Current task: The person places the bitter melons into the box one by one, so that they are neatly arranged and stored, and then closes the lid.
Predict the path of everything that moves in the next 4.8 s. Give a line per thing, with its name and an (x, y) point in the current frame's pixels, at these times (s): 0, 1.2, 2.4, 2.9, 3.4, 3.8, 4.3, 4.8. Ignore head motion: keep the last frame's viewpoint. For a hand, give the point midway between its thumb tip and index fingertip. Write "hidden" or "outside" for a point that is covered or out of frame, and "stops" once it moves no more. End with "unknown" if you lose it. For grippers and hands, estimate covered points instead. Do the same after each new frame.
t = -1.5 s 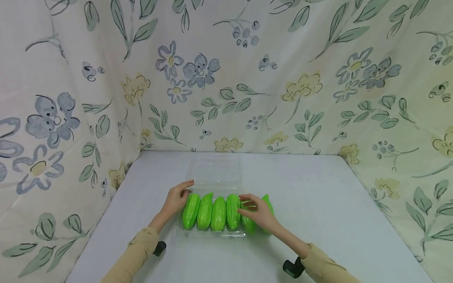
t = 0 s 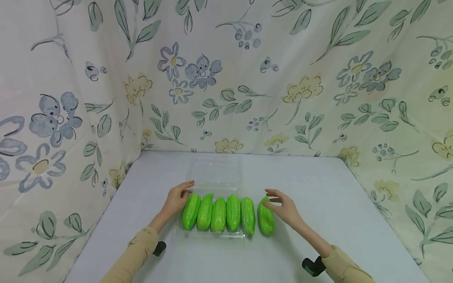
green bitter melon: (266, 217) (266, 217) (266, 217) (266, 217) (266, 218) (268, 215) (272, 210) (277, 200)
right hand: (264, 198) (264, 202) (264, 207) (265, 207) (268, 207) (271, 203) (277, 198) (281, 189)

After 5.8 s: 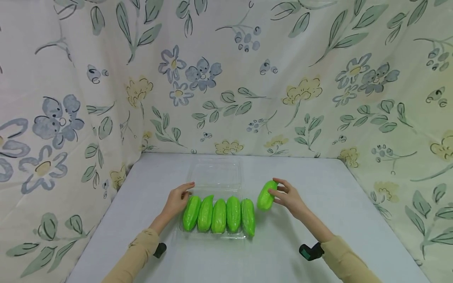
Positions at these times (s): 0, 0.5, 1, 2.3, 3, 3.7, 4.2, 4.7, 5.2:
green bitter melon: (267, 196) (259, 196) (245, 195) (218, 196) (205, 201) (197, 208) stops
right hand: (272, 185) (263, 185) (249, 184) (222, 184) (207, 189) (197, 196) stops

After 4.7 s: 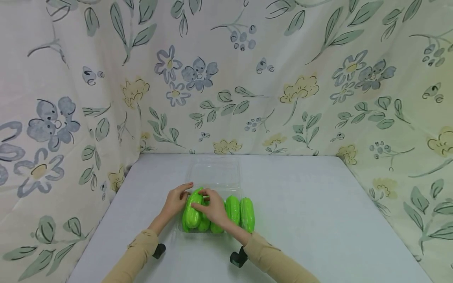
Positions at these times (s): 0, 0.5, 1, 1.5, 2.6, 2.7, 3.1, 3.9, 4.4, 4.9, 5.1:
right hand: (193, 200) (194, 199) (197, 198) (203, 195) (233, 184) (236, 184) (246, 183) (250, 197) (244, 202) stops

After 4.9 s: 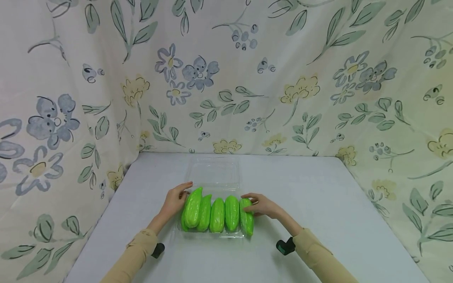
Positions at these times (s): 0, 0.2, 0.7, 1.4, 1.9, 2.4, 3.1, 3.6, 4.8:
green bitter melon: (246, 217) (247, 217) (247, 217) (254, 216) (259, 210) (263, 203) (268, 192) (266, 188) (256, 192)
right hand: (242, 205) (242, 205) (243, 205) (252, 204) (258, 198) (263, 191) (270, 180) (269, 177) (257, 180)

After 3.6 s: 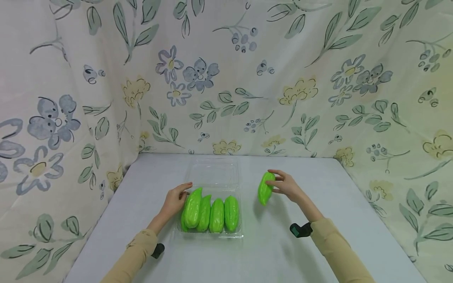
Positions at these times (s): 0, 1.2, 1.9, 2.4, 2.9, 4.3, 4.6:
green bitter melon: (265, 189) (255, 192) (245, 195) (237, 201) (232, 204) (223, 210) (223, 209)
right hand: (268, 177) (257, 181) (245, 184) (237, 189) (231, 191) (220, 198) (221, 196)

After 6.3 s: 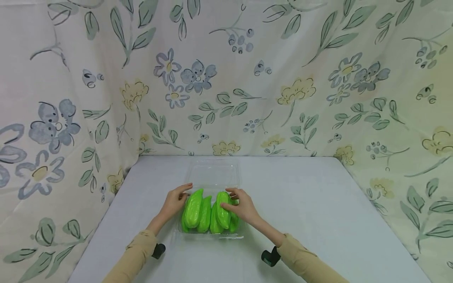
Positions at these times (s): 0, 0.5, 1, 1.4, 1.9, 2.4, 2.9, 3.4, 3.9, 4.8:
clear plastic clamshell box: (212, 215) (212, 215) (212, 215) (212, 215) (212, 214) (214, 214) (218, 210) (220, 212) (220, 212) (228, 200)
left hand: (188, 190) (189, 190) (182, 183) (180, 183) (183, 183) (187, 181) (191, 181) (190, 188) (182, 211) (196, 220)
right hand: (222, 198) (223, 198) (237, 186) (242, 185) (239, 185) (241, 183) (248, 184) (254, 194) (251, 196) (263, 193)

